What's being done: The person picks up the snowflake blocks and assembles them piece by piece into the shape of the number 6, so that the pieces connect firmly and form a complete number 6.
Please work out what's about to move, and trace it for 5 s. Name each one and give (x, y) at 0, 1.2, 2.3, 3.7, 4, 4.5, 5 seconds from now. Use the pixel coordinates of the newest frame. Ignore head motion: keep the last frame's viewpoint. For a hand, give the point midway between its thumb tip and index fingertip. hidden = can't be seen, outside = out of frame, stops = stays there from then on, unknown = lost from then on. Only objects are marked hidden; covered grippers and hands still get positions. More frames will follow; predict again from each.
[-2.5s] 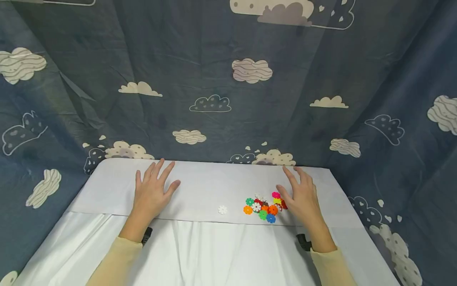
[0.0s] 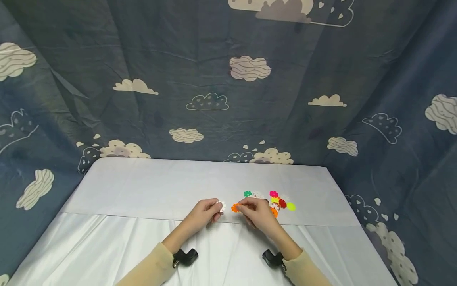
orange snowflake block: (236, 208) (228, 212) (229, 211) (227, 207) (224, 205) stops
white snowflake block: (253, 201) (253, 201) (253, 201) (253, 201) (250, 197) (241, 200) (231, 203)
right hand: (243, 206) (236, 213) (237, 213) unknown

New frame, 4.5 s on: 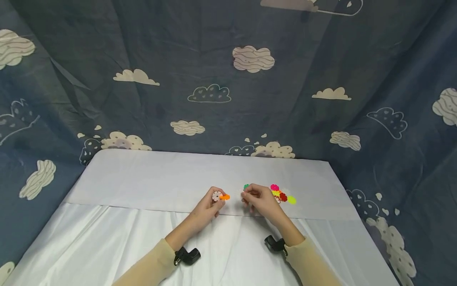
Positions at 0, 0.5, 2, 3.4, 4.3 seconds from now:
white snowflake block: (217, 196) (216, 196) (217, 199) (221, 213) (222, 217)
orange snowflake block: (225, 197) (223, 197) (226, 201) (223, 207) (223, 209)
white snowflake block: (243, 195) (234, 197) (231, 205) (224, 201) (225, 200)
teal snowflake block: (246, 187) (246, 187) (246, 187) (248, 187) (236, 195)
right hand: (248, 195) (241, 197) (238, 200) (257, 184) (242, 196)

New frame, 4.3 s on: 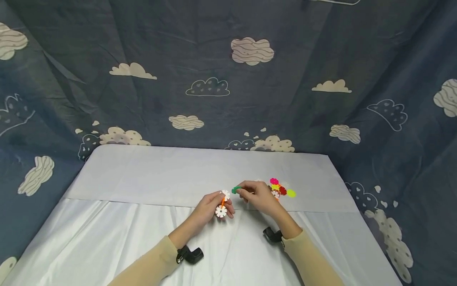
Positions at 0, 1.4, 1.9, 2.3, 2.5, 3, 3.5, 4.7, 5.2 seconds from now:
orange snowflake block: (223, 203) (222, 208) (219, 205) (219, 205) (219, 207) (222, 209) (222, 210) (220, 210) (218, 212)
white snowflake block: (225, 195) (224, 200) (222, 197) (223, 197) (222, 197) (219, 198) (220, 198) (221, 202) (220, 205)
teal snowflake block: (236, 190) (229, 196) (224, 191) (225, 190) (225, 191) (227, 191) (228, 193) (225, 198) (223, 202)
white snowflake block: (260, 184) (260, 184) (260, 184) (261, 185) (259, 182) (235, 187) (234, 189) (229, 193) (228, 197)
left hand: (235, 198) (234, 195) (233, 190) (232, 189) (232, 190) (235, 193) (237, 195) (232, 191) (232, 194)
right hand: (242, 191) (246, 185) (266, 183) (268, 189) (264, 187) (244, 192) (244, 193) (239, 194) (239, 194)

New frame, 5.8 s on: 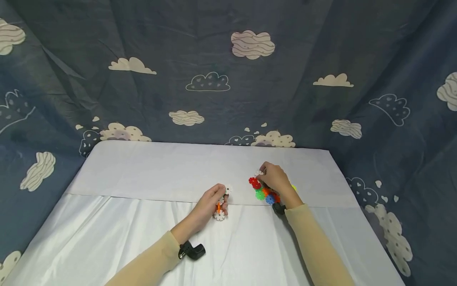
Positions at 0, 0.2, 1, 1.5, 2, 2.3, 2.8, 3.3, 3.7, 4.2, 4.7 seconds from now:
white snowflake block: (219, 215) (218, 216) (212, 218) (211, 220) (213, 219) (214, 217) (213, 222) (212, 222) (212, 221) stops
orange snowflake block: (219, 209) (218, 208) (214, 211) (215, 211) (216, 211) (215, 209) (214, 216) (213, 217) (213, 216) stops
white snowflake block: (258, 173) (255, 175) (233, 191) (231, 193) (236, 191) (237, 191) (233, 193) (230, 194) (230, 193) (228, 190) (227, 190)
brown snowflake block: (268, 184) (268, 184) (268, 184) (268, 184) (268, 184) (268, 184) (268, 184) (267, 184) (266, 183) (237, 189) (233, 191)
right hand: (265, 174) (261, 177) (242, 191) (239, 195) (244, 191) (245, 192) (243, 193) (273, 180) (270, 184) (246, 190) (242, 192)

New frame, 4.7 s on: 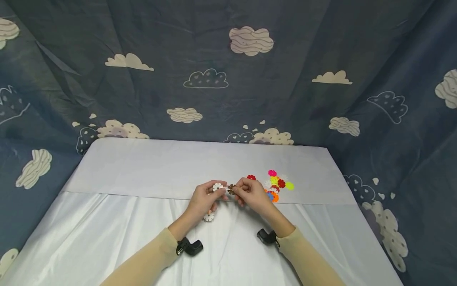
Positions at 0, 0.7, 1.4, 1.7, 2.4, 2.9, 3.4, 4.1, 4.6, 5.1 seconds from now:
white snowflake block: (208, 216) (212, 217) (227, 206) (231, 210) (236, 213) (239, 217) (239, 221) (240, 221) (245, 211) (245, 214)
orange snowflake block: (211, 210) (211, 209) (220, 205) (224, 208) (229, 211) (232, 215) (232, 218) (232, 219) (238, 211) (237, 213)
white snowflake block: hidden (212, 203) (213, 203) (217, 206) (221, 210) (224, 214) (224, 217) (224, 219) (230, 214) (229, 215)
teal snowflake block: hidden (214, 199) (209, 195) (212, 201) (217, 204) (220, 209) (220, 210) (220, 213) (224, 209) (224, 211)
white snowflake block: (218, 188) (220, 190) (210, 189) (210, 195) (214, 198) (216, 201) (216, 203) (216, 205) stops
white snowflake block: (225, 188) (226, 187) (212, 183) (213, 185) (215, 189) (218, 191) (219, 193) (217, 196) hidden hidden
brown snowflake block: (231, 189) (232, 185) (212, 175) (213, 180) (217, 183) (220, 186) (222, 186) (220, 189) hidden hidden
red snowflake block: (251, 177) (251, 177) (251, 177) (251, 177) (251, 178) (235, 180) (227, 183) (225, 183) stops
red snowflake block: (257, 183) (257, 183) (257, 183) (257, 183) (257, 183) (257, 183) (257, 183) (257, 183) (261, 180) (240, 178)
left hand: (233, 185) (231, 182) (221, 176) (222, 181) (224, 183) (227, 185) (229, 187) (228, 184) (227, 182) (231, 184)
right hand: (240, 190) (240, 186) (227, 205) (234, 204) (257, 177) (242, 180) (235, 183) (235, 180) (266, 180) (248, 178)

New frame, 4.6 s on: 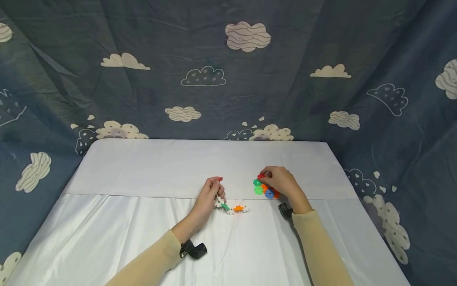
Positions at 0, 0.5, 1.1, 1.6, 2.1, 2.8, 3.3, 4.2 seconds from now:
white snowflake block: (246, 209) (245, 212) (247, 214) (246, 217) stops
orange snowflake block: (239, 209) (238, 211) (239, 213) (238, 216) (237, 213) (236, 216) stops
red snowflake block: (261, 177) (240, 176) (231, 181) (229, 181) (225, 178) (224, 181) stops
light green snowflake block: (258, 190) (258, 190) hidden hidden (258, 189) (237, 180) (235, 183) (230, 185)
right hand: (266, 177) (248, 175) (238, 179) (241, 176) (266, 188) (243, 184) (239, 183) (239, 185)

